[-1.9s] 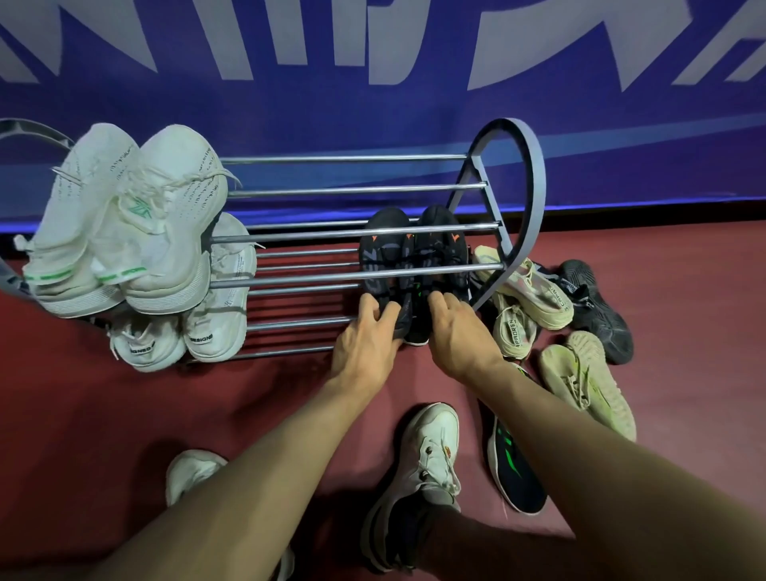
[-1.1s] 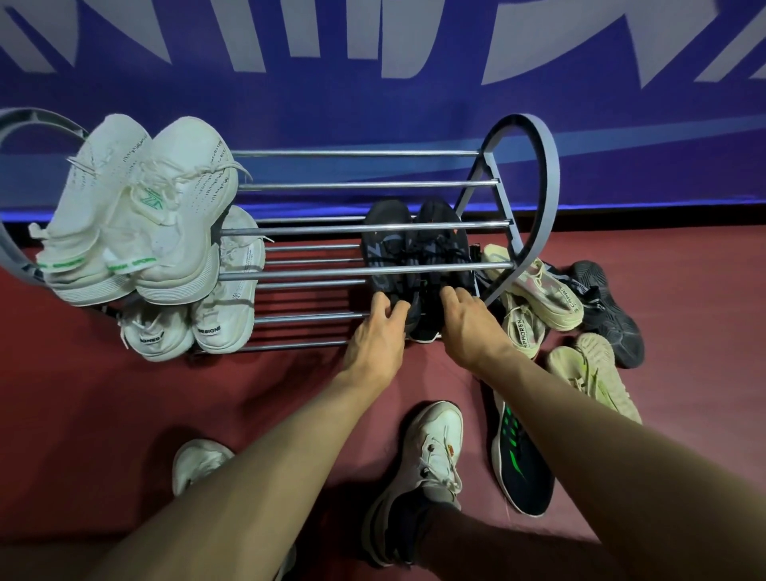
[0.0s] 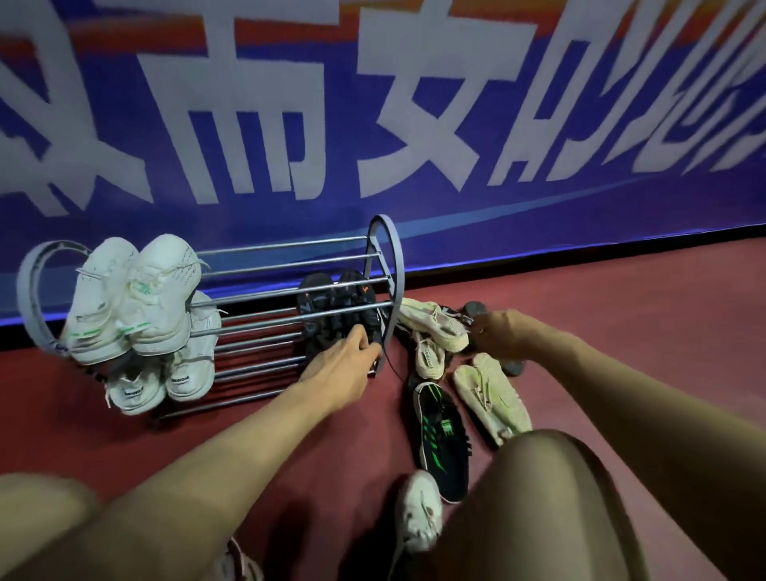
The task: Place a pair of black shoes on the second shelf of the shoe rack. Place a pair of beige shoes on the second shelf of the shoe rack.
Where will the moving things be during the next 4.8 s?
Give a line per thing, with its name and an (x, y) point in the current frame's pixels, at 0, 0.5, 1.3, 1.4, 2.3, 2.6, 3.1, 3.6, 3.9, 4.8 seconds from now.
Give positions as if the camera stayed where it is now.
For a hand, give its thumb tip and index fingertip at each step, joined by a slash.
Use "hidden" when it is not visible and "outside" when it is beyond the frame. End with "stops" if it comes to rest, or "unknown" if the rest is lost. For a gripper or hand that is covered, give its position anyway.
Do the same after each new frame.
beige sneaker with pink and grey pattern: (429, 353) (429, 353) (426, 335) (428, 336) (433, 336) (435, 335) (417, 366) (351, 415) (326, 416) (213, 374)
beige sneaker with pink and grey pattern: (433, 323) (434, 318) (450, 327) (452, 327) (473, 349) (477, 350) (460, 362) (393, 411) (373, 413) (267, 359)
left hand: (359, 368)/(372, 359) (394, 372)/(408, 369) (421, 367)/(427, 355) (428, 368)/(430, 353) (428, 373)/(437, 364) (426, 371)/(440, 362) (408, 425)/(426, 414) (344, 469)/(353, 460) (318, 478)/(326, 460) (226, 432)/(231, 402)
right hand: (483, 341)/(482, 338) (448, 347)/(448, 332) (450, 363)/(456, 351) (454, 367)/(462, 359) (459, 386)/(466, 381) (460, 391)/(467, 386) (434, 413)/(447, 412) (375, 468)/(388, 447) (355, 471)/(364, 450) (257, 420)/(265, 405)

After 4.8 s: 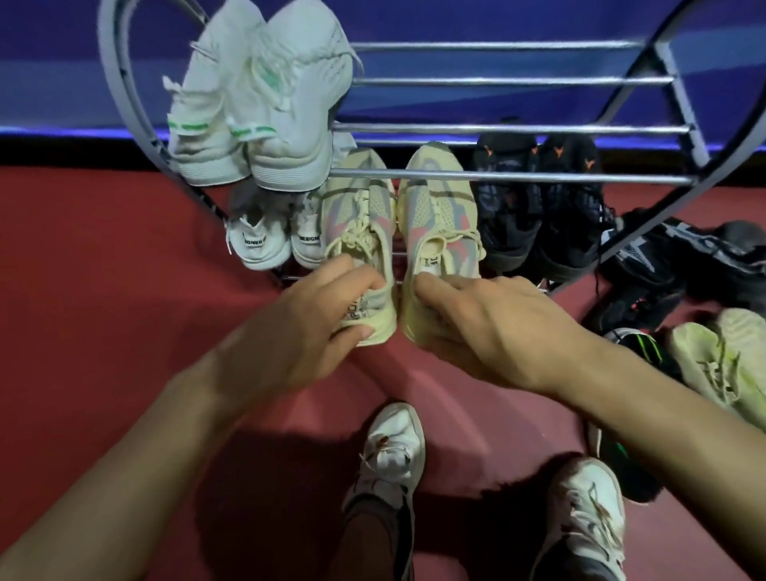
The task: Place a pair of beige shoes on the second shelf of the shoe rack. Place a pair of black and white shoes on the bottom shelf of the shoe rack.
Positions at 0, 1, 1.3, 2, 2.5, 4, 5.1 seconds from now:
beige sneaker with pink and grey pattern: (359, 240) (394, 185) (420, 217) stops
beige sneaker with pink and grey pattern: (438, 237) (446, 186) (444, 201) stops
black sneaker with white mesh pattern: (637, 252) (637, 252) (637, 252) (637, 252) (637, 252) (637, 252) (684, 361)
black sneaker with white mesh pattern: (700, 246) (700, 246) (700, 246) (700, 246) (700, 246) (687, 262) (705, 303)
left hand: (367, 334)/(382, 292) (403, 264)/(424, 218) (446, 307)/(471, 301) (549, 356)/(574, 352) (563, 348)/(587, 343) (608, 327)/(635, 314) (613, 356)/(617, 340)
right hand: (421, 334)/(444, 316) (448, 268)/(432, 219) (541, 339)/(532, 325) (615, 398)/(652, 392) (695, 300)/(693, 310) (695, 319)/(699, 316) (765, 345)/outside

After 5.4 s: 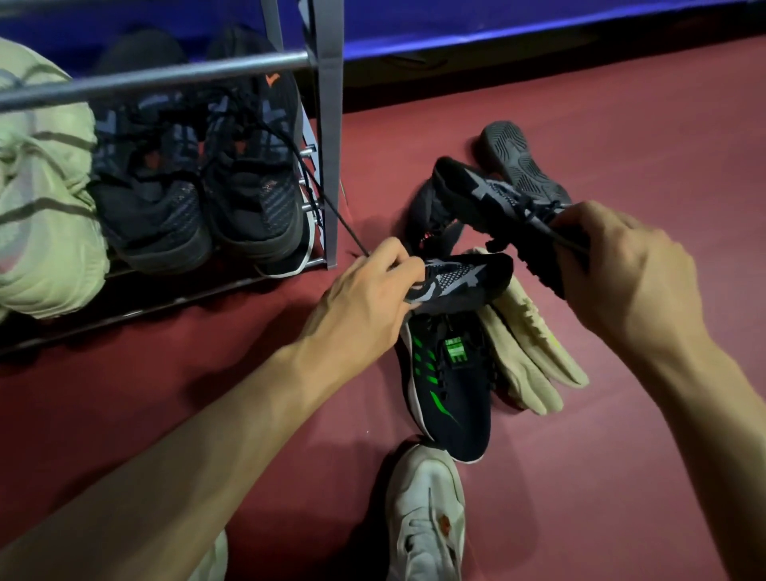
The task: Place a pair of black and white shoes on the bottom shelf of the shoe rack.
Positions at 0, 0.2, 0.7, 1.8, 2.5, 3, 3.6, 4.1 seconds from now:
black sneaker with white mesh pattern: (452, 281) (459, 308) (423, 316) (388, 314) (386, 317) (386, 317) (372, 335) (288, 439)
black sneaker with white mesh pattern: (509, 216) (497, 240) (503, 290) (500, 301) (497, 301) (496, 300) (471, 307) (368, 359)
left hand: (406, 300)/(411, 286) (434, 332)/(431, 316) (401, 339)/(424, 317) (314, 346)/(327, 330) (339, 373)/(324, 355) (251, 333)/(253, 309) (322, 347)/(333, 335) (270, 472)/(235, 488)
right hand: (555, 242)/(559, 227) (529, 296)/(540, 283) (514, 385)/(518, 332) (441, 388)/(469, 377) (440, 388)/(464, 378) (438, 388)/(463, 379) (408, 403)/(435, 397) (330, 477)/(349, 454)

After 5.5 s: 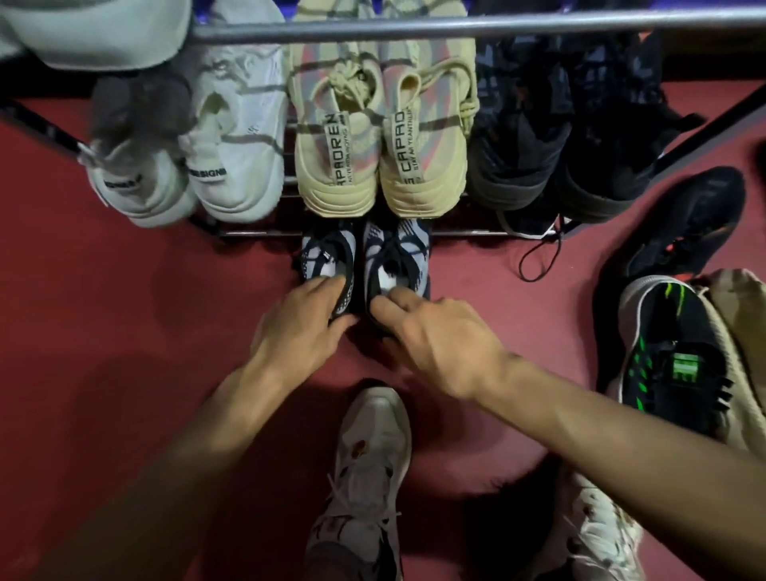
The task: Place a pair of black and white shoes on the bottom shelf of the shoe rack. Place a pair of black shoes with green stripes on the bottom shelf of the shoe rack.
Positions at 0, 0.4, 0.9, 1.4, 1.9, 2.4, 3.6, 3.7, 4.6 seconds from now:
black sneaker with white mesh pattern: (328, 264) (322, 248) (320, 255) stops
black sneaker with white mesh pattern: (397, 261) (384, 247) stops
black sneaker with green stripes: (673, 365) (673, 365) (673, 365) (673, 359) (666, 337) (542, 307) (486, 327) (489, 321) (458, 264)
left hand: (358, 313)/(345, 291) (327, 296)/(330, 268) (372, 328)/(392, 304) (450, 348)/(473, 344) (462, 354)/(484, 354) (451, 326)/(464, 285) (474, 388)/(473, 343) (476, 377)/(474, 332) (437, 333)/(439, 273)
right hand: (385, 331)/(376, 307) (395, 302)/(381, 263) (534, 366)/(523, 341) (615, 392)/(660, 349) (632, 375)/(647, 361) (530, 353)/(537, 334) (491, 425)/(502, 386) (487, 418)/(507, 390) (465, 330)/(454, 303)

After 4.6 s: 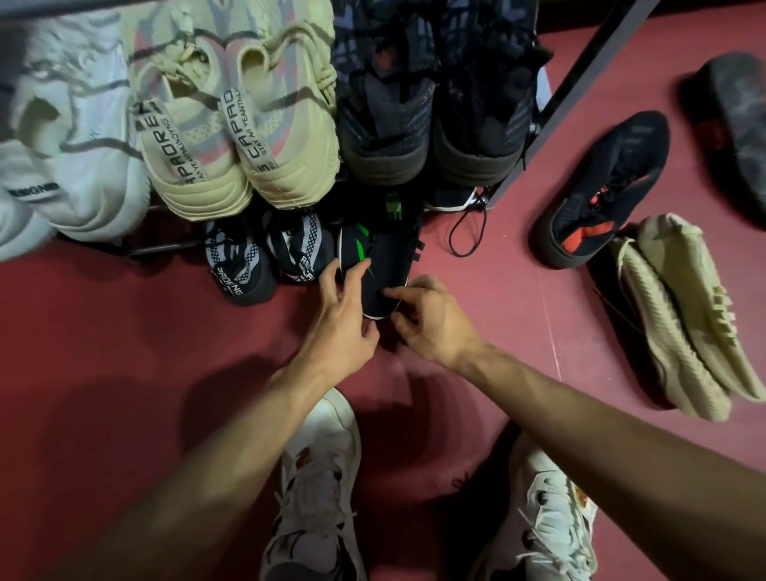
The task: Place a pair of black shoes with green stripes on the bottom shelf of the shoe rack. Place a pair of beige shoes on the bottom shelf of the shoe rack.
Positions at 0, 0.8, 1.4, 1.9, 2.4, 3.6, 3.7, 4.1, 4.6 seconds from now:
black sneaker with green stripes: (381, 249) (423, 217) (428, 212) stops
plain beige knit sneaker: (670, 333) (670, 333) (670, 333) (670, 333) (670, 333) (557, 293) (554, 295) (525, 340) (504, 336)
plain beige knit sneaker: (703, 303) (703, 303) (703, 303) (714, 309) (704, 308) (617, 291) (620, 291) (661, 287) (564, 374)
left hand: (370, 324)/(361, 261) (415, 283)/(419, 225) (411, 300)/(442, 263) (497, 306)/(543, 281) (586, 341)/(615, 332) (525, 356)/(568, 306) (510, 346)/(557, 311) (471, 363)/(507, 367) (469, 354)/(498, 284)
right hand: (397, 316)/(385, 289) (450, 233)/(442, 224) (568, 244)/(579, 212) (672, 229)/(700, 212) (668, 311)/(751, 275) (587, 301)/(617, 284) (589, 308)/(628, 283) (645, 331)/(667, 271) (520, 386)/(502, 302)

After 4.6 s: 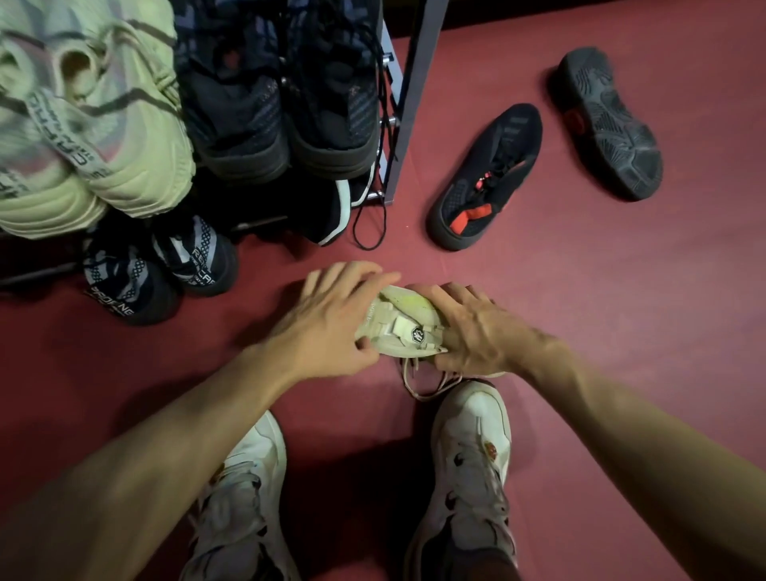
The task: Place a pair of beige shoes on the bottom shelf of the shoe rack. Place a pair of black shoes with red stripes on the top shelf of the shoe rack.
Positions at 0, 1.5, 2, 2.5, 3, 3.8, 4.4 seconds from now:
plain beige knit sneaker: (401, 321) outside outside outside outside hidden hidden
plain beige knit sneaker: (461, 350) hidden hidden hidden (23, 308) hidden hidden
black sneaker with red accents: (485, 176) (485, 176) (485, 176) (485, 176) (485, 176) (485, 176) (509, 173)
black sneaker with red accents: (609, 122) (609, 122) (609, 122) (609, 122) (609, 122) (611, 121) (570, 141)
left hand: (371, 344)/(393, 273) (30, 485)/outside (2, 323)/outside (46, 288)/outside (189, 356)/(155, 339) (379, 265)/(362, 282) (496, 238)/(445, 206)
right hand: (427, 367)/(405, 290) (279, 374)/(270, 329) (282, 371)/(267, 340) (306, 365)/(294, 352) (420, 299)/(407, 286) (615, 190)/(615, 190) (566, 222)/(553, 204)

